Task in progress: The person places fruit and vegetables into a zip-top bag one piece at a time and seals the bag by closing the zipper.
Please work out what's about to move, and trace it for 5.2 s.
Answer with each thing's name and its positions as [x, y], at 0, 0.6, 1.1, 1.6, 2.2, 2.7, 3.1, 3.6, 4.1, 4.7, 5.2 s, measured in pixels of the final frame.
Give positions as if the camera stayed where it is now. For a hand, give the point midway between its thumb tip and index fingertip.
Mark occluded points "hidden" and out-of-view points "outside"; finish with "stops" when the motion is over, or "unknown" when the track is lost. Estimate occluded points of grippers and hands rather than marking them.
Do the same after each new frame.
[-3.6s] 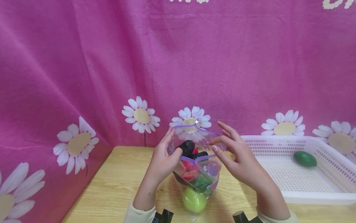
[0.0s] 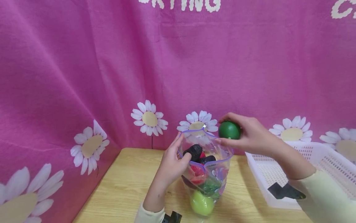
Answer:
dark green lime: [230, 131] [215, 146] [216, 146] [216, 149] [216, 157] [219, 155] [219, 152] [221, 145] [214, 147] [207, 150] [207, 150]
clear zip-top bag of produce: [205, 173] [204, 174] [204, 174] [203, 173] [202, 173] [204, 172] [206, 172] [215, 169] [213, 169] [211, 167] [211, 167]
left hand: [189, 141] [188, 142] [188, 142] [188, 141] [187, 141] [188, 141] [191, 139] [198, 143] [183, 137] [189, 145] [186, 146]
right hand: [219, 133] [206, 148] [206, 148] [208, 147] [210, 157] [201, 169] [212, 163] [228, 154] [226, 159] [231, 163] [242, 161]

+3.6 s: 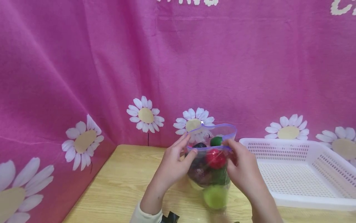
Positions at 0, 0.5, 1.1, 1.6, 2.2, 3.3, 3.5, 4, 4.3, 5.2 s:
dark green lime: [217, 142] [210, 144] [203, 147] [203, 147] [198, 151] [191, 158] [192, 157] [194, 157] [194, 160] [196, 164]
clear zip-top bag of produce: [211, 166] [209, 166] [207, 164] [207, 164] [208, 171] [211, 172] [213, 171] [212, 170] [213, 171] [212, 178]
left hand: [194, 140] [179, 133] [185, 142] [182, 143] [173, 142] [180, 146] [181, 146] [185, 146] [188, 148] [201, 155]
right hand: [224, 151] [222, 157] [228, 160] [238, 158] [252, 143] [243, 143] [244, 142] [245, 142] [231, 142] [228, 155]

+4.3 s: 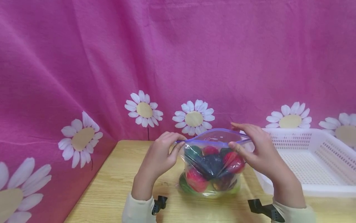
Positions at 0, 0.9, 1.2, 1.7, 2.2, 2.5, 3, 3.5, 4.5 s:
left hand: [186, 142] [199, 149] [198, 149] [195, 149] [178, 145] [177, 144] [173, 145] [169, 144] [168, 148]
right hand: [230, 135] [227, 148] [227, 146] [226, 146] [239, 139] [219, 140] [176, 144] [176, 142] [193, 142]

